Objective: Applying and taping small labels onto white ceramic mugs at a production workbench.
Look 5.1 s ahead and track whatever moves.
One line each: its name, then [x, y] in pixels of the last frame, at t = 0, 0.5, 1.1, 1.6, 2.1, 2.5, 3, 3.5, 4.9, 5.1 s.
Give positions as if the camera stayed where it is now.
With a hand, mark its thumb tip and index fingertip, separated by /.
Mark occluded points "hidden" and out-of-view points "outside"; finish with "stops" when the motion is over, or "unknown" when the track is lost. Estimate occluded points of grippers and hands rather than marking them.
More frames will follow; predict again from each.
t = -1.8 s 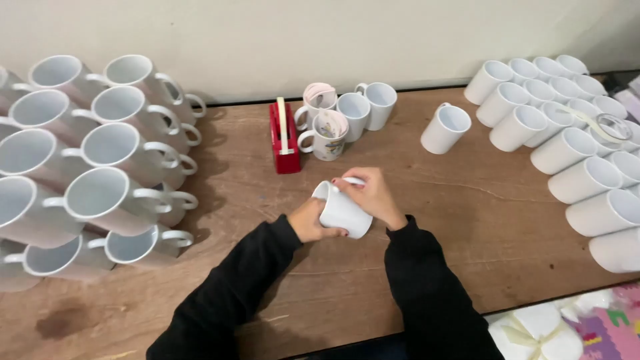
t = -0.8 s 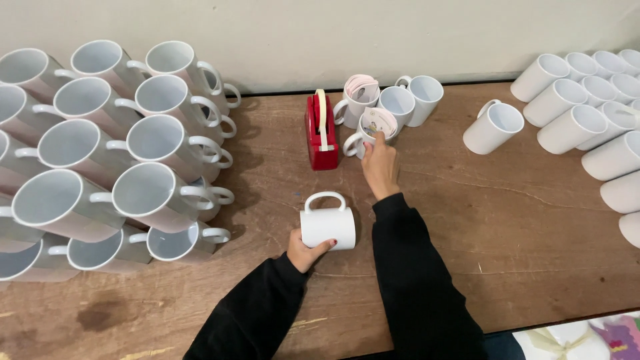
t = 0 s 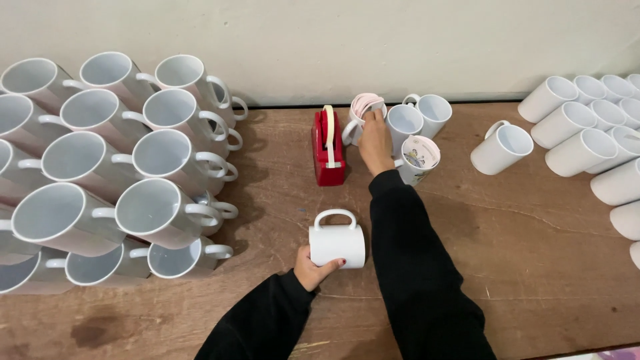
white mug holding pink labels: [364, 116] [366, 144] [369, 151] stops
pale pink paper label: hidden hidden [387, 129] [386, 140] [343, 266] [338, 257] stops
left hand: [346, 258]/[326, 261] [344, 260]/[325, 263] [345, 260]/[324, 265] [347, 260]/[324, 264] [336, 253]/[331, 250] [337, 252]/[332, 257] [339, 270]/[328, 237] stops
right hand: [365, 131]/[366, 125] [365, 142]/[382, 124] [384, 139]/[395, 122] [395, 137]/[400, 132] [319, 252]/[317, 243] [348, 275]/[352, 242] [345, 265]/[354, 238] [372, 242]/[363, 227] stops

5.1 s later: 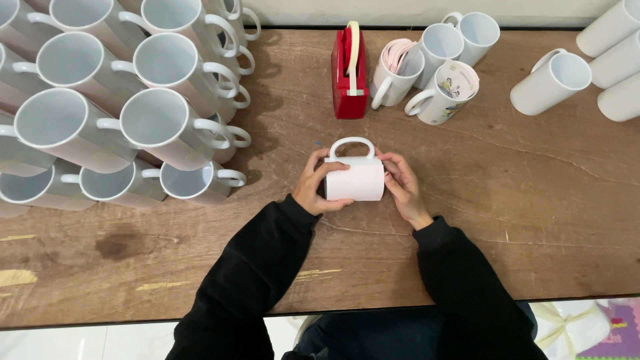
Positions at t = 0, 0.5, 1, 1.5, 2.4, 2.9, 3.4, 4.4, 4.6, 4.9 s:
pale pink paper label: [355, 183] [355, 181] [354, 183] [352, 182] [353, 183] [352, 183] [347, 182] [354, 170] stops
small piece of tape: hidden hidden hidden [354, 100] [358, 164] [352, 165] [353, 163] [356, 152] stops
left hand: [352, 202]/[345, 166] [351, 201]/[344, 165] [350, 203]/[345, 167] [350, 202]/[344, 166] [351, 202]/[344, 166] [351, 201]/[345, 167] [351, 201]/[344, 166] [351, 192]/[342, 151] stops
right hand: [387, 172]/[380, 158] [385, 173]/[380, 156] [353, 91]/[353, 89] [355, 99]/[354, 100] [365, 172]/[370, 167] [354, 169]/[370, 148] [357, 170]/[351, 159] [375, 186]/[382, 151] [377, 184]/[382, 151] [377, 181]/[385, 150]

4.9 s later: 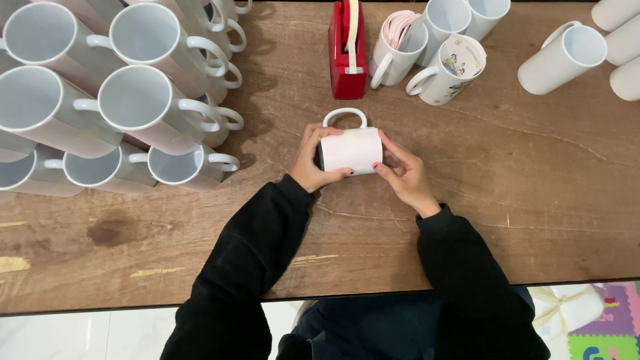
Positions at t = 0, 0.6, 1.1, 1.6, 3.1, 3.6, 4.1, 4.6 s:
small piece of tape: hidden hidden hidden [347, 68] [357, 176] [355, 175] [353, 175] hidden
right hand: [375, 166]/[383, 132] [383, 115]/[389, 87] [352, 68]/[354, 68] [348, 66]/[348, 68] [363, 173]/[360, 173] [357, 169]/[376, 187] [344, 167]/[352, 131] [352, 184]/[363, 138]

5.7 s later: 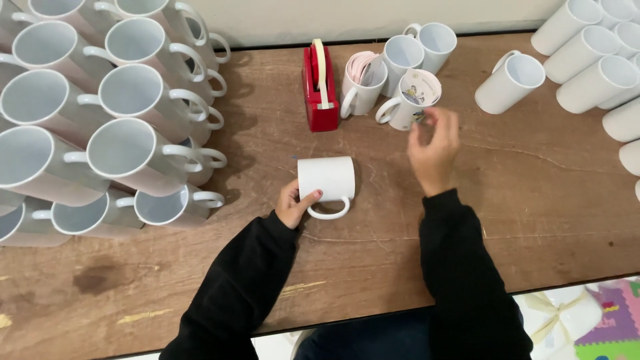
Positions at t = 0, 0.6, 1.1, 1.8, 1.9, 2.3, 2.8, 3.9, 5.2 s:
pale pink paper label: hidden [421, 84] [394, 140] [327, 180] stops
small piece of tape: hidden hidden hidden hidden hidden hidden hidden [322, 106] [360, 161]
left hand: [322, 192]/[320, 186] [326, 192]/[323, 185] [325, 193]/[321, 185] [321, 189]/[316, 185] [319, 185]/[290, 175] [330, 191]/[316, 164] stops
right hand: [418, 126]/[425, 111] [439, 89]/[441, 82] [385, 130]/[388, 142] [336, 192]/[335, 164] [336, 189]/[334, 162] [350, 192]/[348, 148] [352, 165]/[346, 152] [324, 103]/[322, 101] [354, 200]/[365, 157]

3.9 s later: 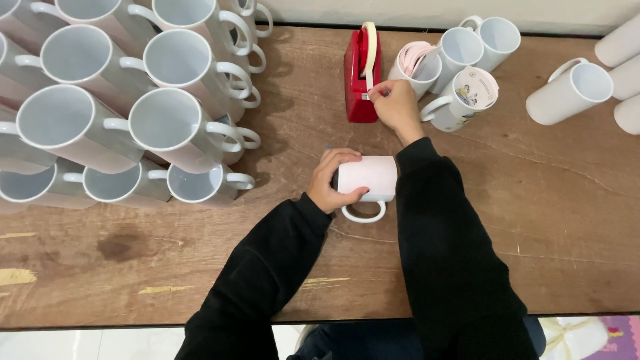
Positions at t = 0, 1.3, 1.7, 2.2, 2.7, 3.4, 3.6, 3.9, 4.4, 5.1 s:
small piece of tape: [367, 95] [411, 162] [425, 141] [429, 148] [394, 152] [370, 155] [366, 159] hidden hidden hidden
right hand: [370, 92]/[368, 90] [398, 202]/[418, 158] [412, 186]/[434, 137] [412, 193]/[436, 149] [397, 161]/[398, 150] [367, 158]/[378, 138] [371, 161]/[371, 159] [371, 157]/[367, 160] [381, 113]/[381, 107] [367, 104]/[369, 105]

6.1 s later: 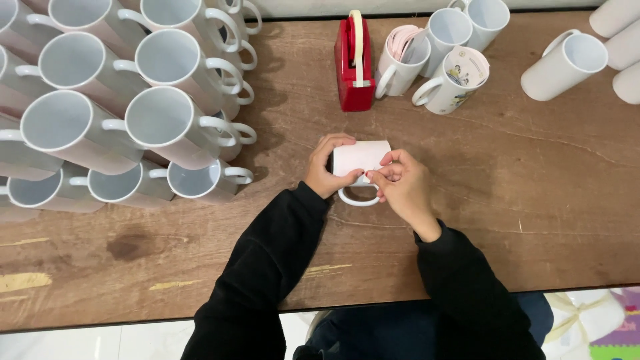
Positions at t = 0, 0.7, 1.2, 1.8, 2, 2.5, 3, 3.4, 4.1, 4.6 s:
plain white ceramic mug: [361, 164] [361, 165] [361, 169] [362, 171] [362, 172] [360, 167] [296, 100] [286, 33] outside [278, 1]
pale pink paper label: [361, 157] [361, 159] [361, 162] [362, 165] [362, 165] [361, 159] [307, 124] [290, 59] [275, 19] [278, 20]
left hand: [364, 171]/[353, 143] [363, 172]/[352, 146] [362, 173]/[353, 147] [362, 175]/[353, 149] [363, 179]/[353, 151] [357, 163]/[346, 139] [271, 91]/[259, 77] [291, 49]/[261, 40] [305, 44]/[284, 20] [338, 62]/[325, 44]
right hand: [370, 174]/[382, 166] [368, 165]/[379, 155] [366, 172]/[383, 154] [362, 189]/[384, 154] [367, 195]/[398, 147] [349, 207]/[351, 197] [315, 88]/[326, 108] [305, 24]/[317, 47] outside [359, 74]/[368, 52]

